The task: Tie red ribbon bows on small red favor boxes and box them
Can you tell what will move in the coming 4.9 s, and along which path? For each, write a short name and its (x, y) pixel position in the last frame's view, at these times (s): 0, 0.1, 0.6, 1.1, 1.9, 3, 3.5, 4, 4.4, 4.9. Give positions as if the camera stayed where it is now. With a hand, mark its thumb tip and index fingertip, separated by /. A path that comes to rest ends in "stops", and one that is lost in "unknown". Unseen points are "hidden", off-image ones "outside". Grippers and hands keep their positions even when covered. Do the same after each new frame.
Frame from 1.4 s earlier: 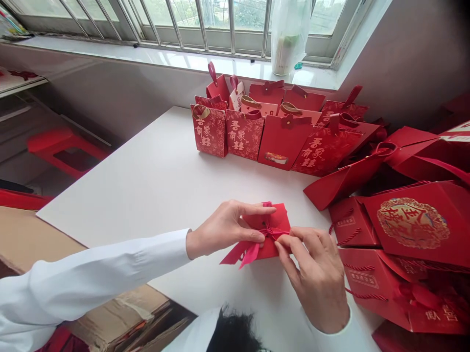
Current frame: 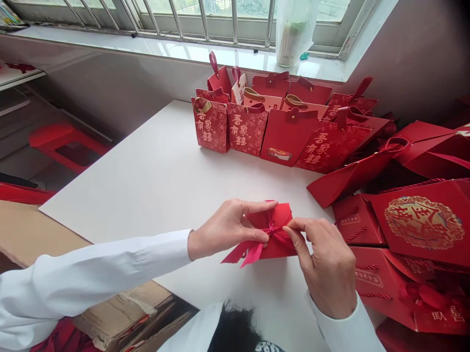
left hand: (273, 238)/(278, 204) (274, 238)/(279, 204) (274, 237)/(284, 204) (273, 238)/(280, 204) (275, 236)/(284, 213) (276, 233)/(274, 231) (269, 232)/(271, 235) (266, 233)/(262, 237) (261, 227)/(257, 232) (266, 231)/(262, 231)
right hand: (292, 226)/(288, 233) (293, 226)/(290, 230) (284, 239)/(283, 208) (289, 242)/(288, 213) (288, 242)/(298, 221) (292, 230)/(289, 226) (292, 229)/(287, 229) (297, 220)/(292, 214) (317, 225)/(319, 209) (277, 262)/(265, 254)

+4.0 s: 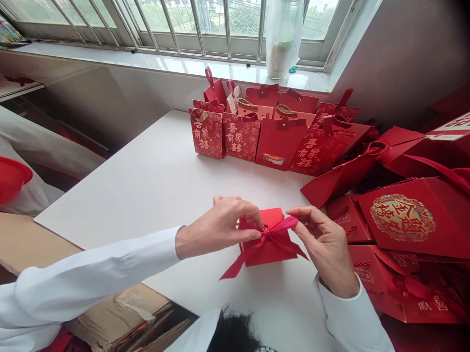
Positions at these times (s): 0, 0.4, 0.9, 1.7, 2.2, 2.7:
small red favor box with ribbon bow: (266, 237) (266, 238) (264, 241) (269, 247) stops
left hand: (262, 234)/(258, 238) (257, 228)/(253, 233) (261, 231)/(258, 231) (282, 236)/(266, 232) (280, 227)/(260, 232) (287, 222)/(271, 223)
right hand: (291, 221)/(286, 215) (309, 225)/(311, 210) (273, 260)/(261, 253) (300, 252)/(302, 230) (296, 291)/(283, 294) (292, 287)/(280, 289)

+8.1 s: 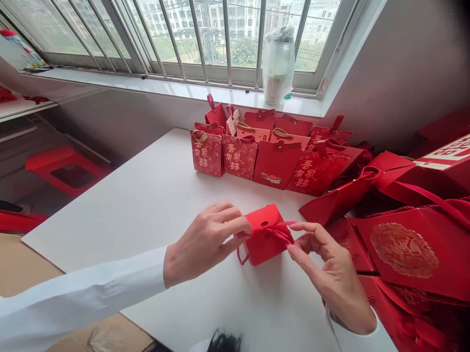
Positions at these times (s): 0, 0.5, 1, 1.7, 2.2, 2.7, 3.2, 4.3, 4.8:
left hand: (248, 231)/(246, 241) (257, 229)/(249, 236) (249, 222)/(247, 223) (260, 221)/(253, 215) (265, 219)/(255, 228) (258, 236)/(252, 232) (244, 223)/(251, 230) (269, 249)/(261, 239) (268, 226)/(263, 238)
right hand: (291, 242)/(291, 229) (263, 229)/(257, 221) (280, 250)/(264, 250) (273, 255)/(259, 257) (270, 258)/(255, 257) (282, 243)/(283, 225) (283, 231)/(287, 245) (270, 214)/(275, 226) (284, 209)/(274, 207)

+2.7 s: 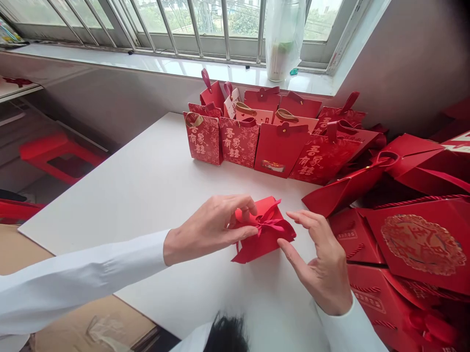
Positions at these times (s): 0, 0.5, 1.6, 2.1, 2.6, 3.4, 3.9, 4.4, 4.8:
left hand: (258, 228)/(252, 224) (243, 214)/(251, 222) (270, 242)/(262, 231) (269, 217)/(264, 229) (264, 211)/(254, 229) (252, 222)/(265, 209) (246, 212)/(257, 213) (256, 215)/(249, 214) (255, 204)/(254, 203)
right hand: (284, 235)/(286, 216) (286, 223)/(290, 237) (271, 205)/(277, 218) (288, 199)/(277, 197) (278, 223)/(278, 232) (281, 244)/(276, 243) (279, 257)/(276, 250) (283, 263)/(288, 245) (275, 267)/(287, 257)

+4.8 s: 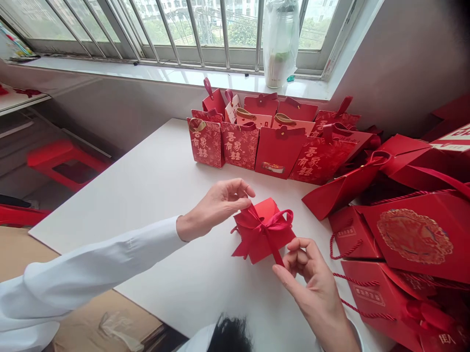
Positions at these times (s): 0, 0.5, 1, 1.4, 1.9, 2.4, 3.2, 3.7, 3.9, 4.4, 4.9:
left hand: (256, 202)/(255, 201) (255, 212)/(256, 201) (250, 205)/(254, 194) (250, 206)/(254, 196) (250, 203)/(253, 195) (254, 204)/(255, 203) (265, 224)/(256, 227) (265, 224)/(257, 226) (263, 224)/(257, 227) (247, 216)/(257, 218) (258, 224)/(259, 221)
right hand: (277, 262)/(288, 253) (283, 254)/(292, 251) (273, 260)/(288, 251) (263, 259)/(248, 244) (261, 260)/(244, 262) (260, 270)/(248, 267) (278, 252)/(268, 249) (248, 257)/(248, 234) (253, 253)/(248, 237) (265, 247)/(253, 251) (270, 252)/(255, 253)

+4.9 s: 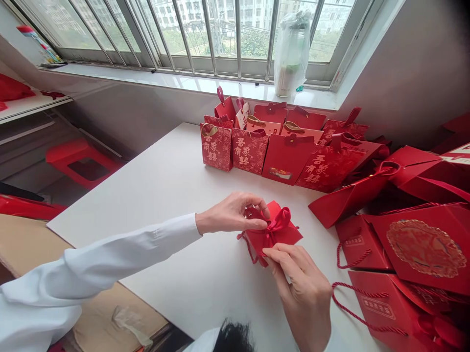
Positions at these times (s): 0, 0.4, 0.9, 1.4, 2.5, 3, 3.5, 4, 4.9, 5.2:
left hand: (268, 226)/(269, 224) (273, 227)/(264, 229) (274, 234)/(267, 230) (273, 237)/(268, 226) (267, 224)/(268, 225) (266, 221)/(265, 228) (266, 221)/(266, 225) (264, 220)/(265, 226) stops
right hand: (280, 255)/(264, 255) (281, 257)/(263, 256) (297, 219)/(297, 214) (284, 229)/(278, 226) (292, 218)/(284, 211) (287, 221)/(286, 230) (291, 220)/(285, 223) (289, 227)/(282, 229) (293, 233)/(285, 241) (273, 235)/(267, 230)

